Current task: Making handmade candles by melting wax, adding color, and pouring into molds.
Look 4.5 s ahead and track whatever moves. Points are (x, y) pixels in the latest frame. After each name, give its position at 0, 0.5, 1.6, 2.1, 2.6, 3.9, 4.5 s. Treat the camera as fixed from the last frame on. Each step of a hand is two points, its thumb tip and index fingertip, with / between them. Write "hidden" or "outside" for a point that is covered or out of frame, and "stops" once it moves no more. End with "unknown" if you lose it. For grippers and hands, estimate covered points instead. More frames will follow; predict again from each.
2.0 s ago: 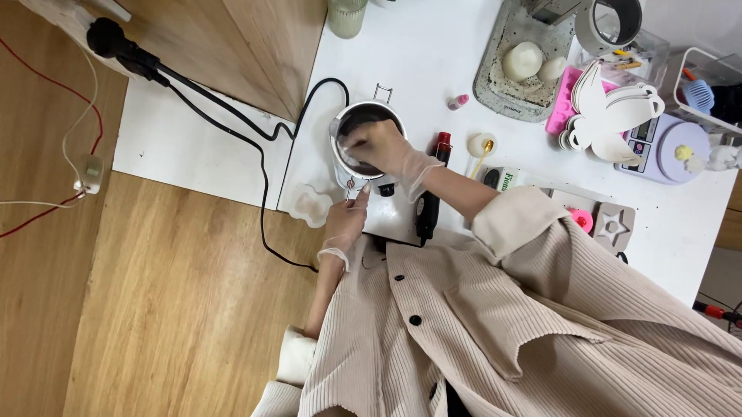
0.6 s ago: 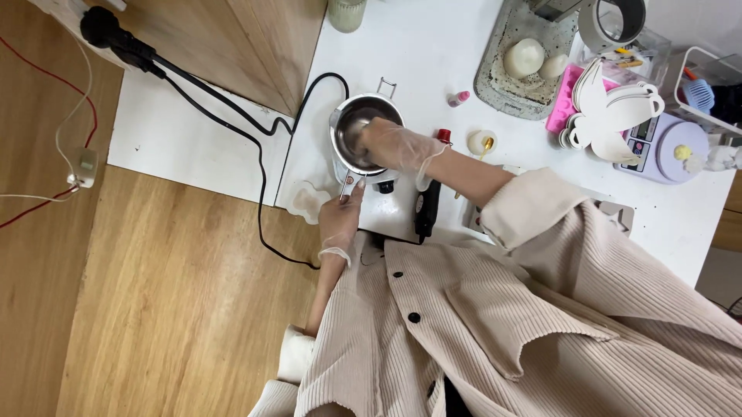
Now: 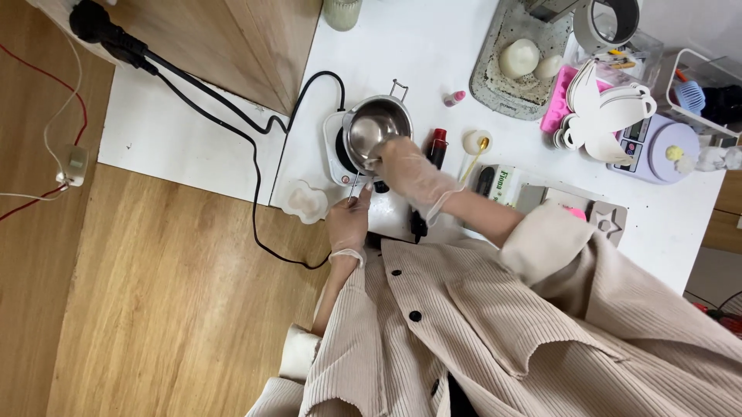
red-stained white tissue: (373, 158) (352, 154) (461, 145) (458, 158) (474, 166) (503, 173) (517, 195)
left hand: (370, 186)/(365, 217) (368, 185)/(364, 212) (369, 187)/(357, 198) (358, 208)/(361, 218) (362, 214)/(345, 213) (505, 184)/(497, 163) (501, 195)/(498, 190)
right hand: (385, 161)/(383, 155) (356, 158)/(350, 148) (480, 140)/(456, 130) (481, 153)/(472, 146) (495, 165)/(489, 158) (517, 178)/(511, 159) (543, 187)/(513, 166)

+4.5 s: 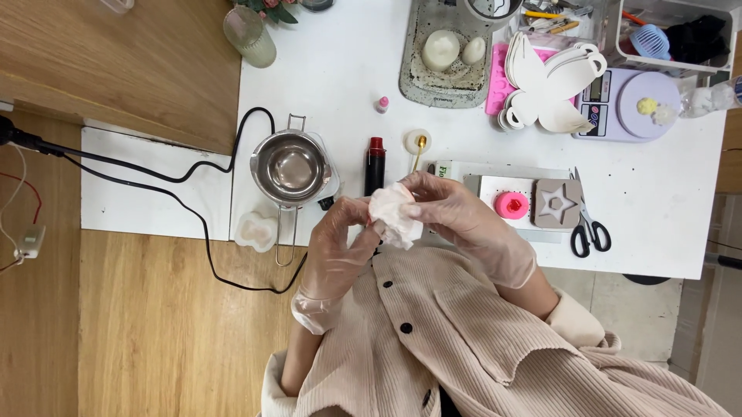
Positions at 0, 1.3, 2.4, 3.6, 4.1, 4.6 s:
stainless steel melting pot: (291, 168) (291, 168) (291, 168) (311, 172) stops
red-stained white tissue: (394, 215) (370, 215) (378, 211) (322, 179) (337, 163) (331, 189)
left hand: (378, 219)/(370, 216) (345, 209)/(369, 205) (320, 230)/(307, 219) (303, 217)/(326, 238) stops
right hand: (410, 205)/(395, 184) (396, 231)/(388, 191) (370, 208)/(372, 181) (329, 182)/(321, 169) (348, 162)/(342, 150) (341, 194)/(333, 180)

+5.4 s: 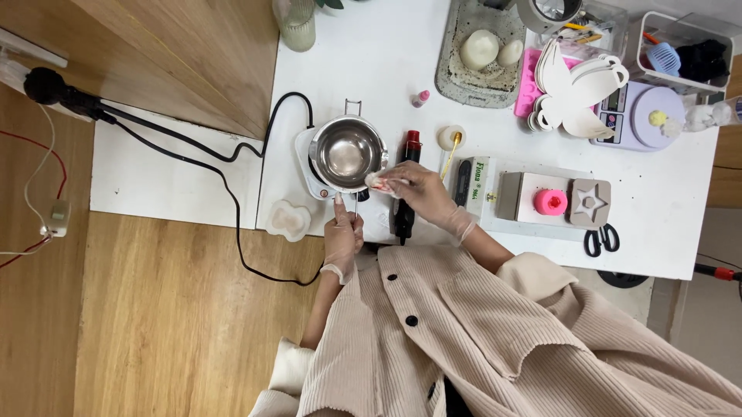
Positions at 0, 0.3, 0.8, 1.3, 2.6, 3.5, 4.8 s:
red-stained white tissue: (380, 183) (386, 154) (381, 159) (387, 151) (357, 159) (340, 167) (341, 155)
right hand: (388, 191)/(379, 184) (396, 154)/(388, 144) (391, 166)/(383, 149) (392, 155)/(389, 143) (373, 157)/(361, 149) (357, 162)/(355, 159) (350, 162)/(344, 158)

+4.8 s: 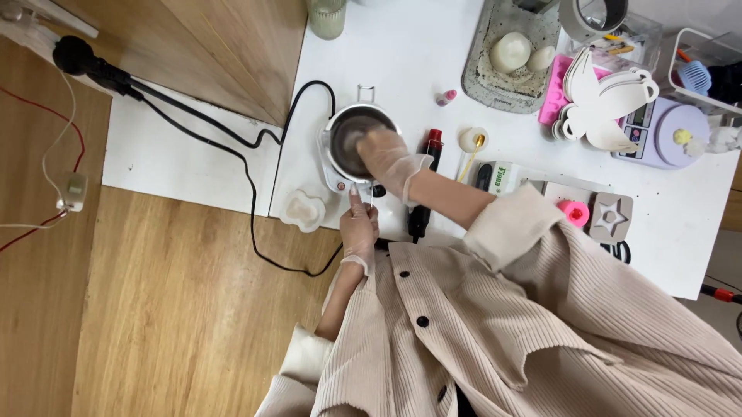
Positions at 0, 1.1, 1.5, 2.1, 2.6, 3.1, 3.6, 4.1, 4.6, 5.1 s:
stainless steel melting pot: (362, 142) (372, 143) (376, 146) (353, 145) stops
red-stained white tissue: (362, 146) (378, 152) (467, 154) (477, 195) (497, 242) (510, 287) (471, 292) (451, 280) hidden hidden
left hand: (351, 185)/(371, 212) (359, 187)/(377, 216) (362, 188)/(381, 220) (334, 211)/(338, 209) (359, 308)/(346, 306) (415, 307)/(411, 307) (414, 285)/(415, 264) (392, 280)/(392, 269) (404, 292)/(403, 288) (418, 307)/(412, 299)
right hand: (370, 154)/(365, 149) (396, 156)/(391, 148) (481, 166)/(460, 150) (494, 201)/(471, 188) (516, 247)/(492, 233) (528, 296)/(501, 283) (480, 299)/(468, 295) (455, 288)/(450, 288) (421, 279)/(418, 273) (457, 287)/(450, 282)

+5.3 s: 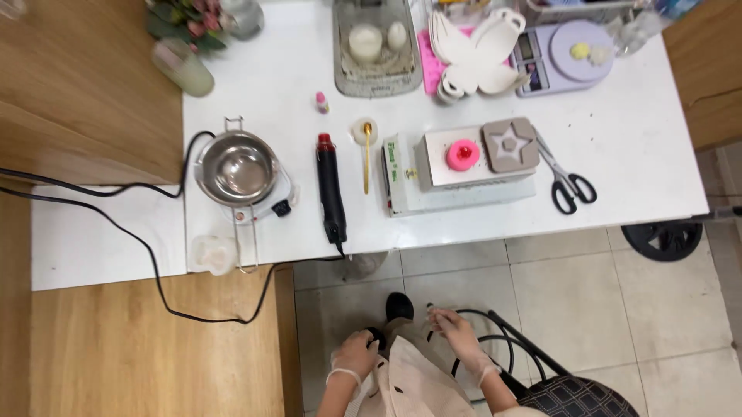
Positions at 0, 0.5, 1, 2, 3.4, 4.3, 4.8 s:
translucent white silicone mold: (213, 254) (213, 254) (213, 254) (252, 250) (307, 164) (302, 172) (293, 181)
right hand: (440, 317)/(432, 313) (453, 309)/(442, 293) (357, 320)/(343, 305) (310, 230)/(300, 220) (275, 119)/(307, 114) (248, 123)/(274, 109) (251, 117)/(259, 117)

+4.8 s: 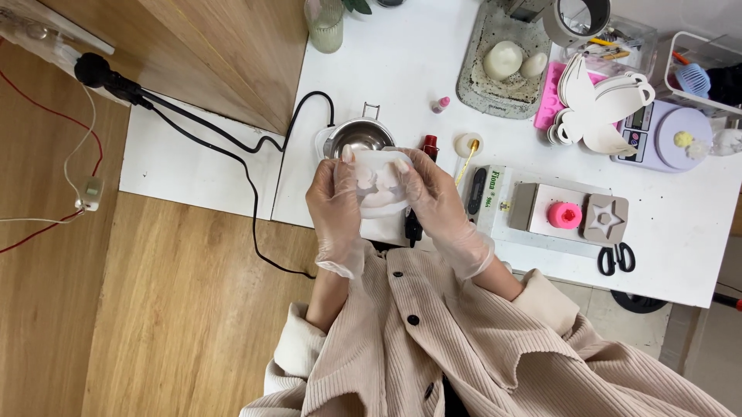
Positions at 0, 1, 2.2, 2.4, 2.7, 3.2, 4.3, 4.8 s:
translucent white silicone mold: (380, 183) (361, 193) (392, 199) (395, 191) (404, 192) (415, 202) (323, 211) (303, 187)
left hand: (345, 154)/(357, 175) (321, 166)/(342, 170) (369, 178)/(379, 178) (359, 193)/(398, 170) (370, 164)/(404, 170) (413, 191)/(402, 174) (336, 228)/(310, 220) (313, 194)/(289, 196)
right hand: (402, 167)/(392, 155) (381, 175)/(365, 179) (418, 180)/(403, 181) (422, 174)/(407, 177) (430, 174)/(417, 174) (421, 185)/(416, 148) (338, 215)/(346, 195) (355, 177)/(358, 164)

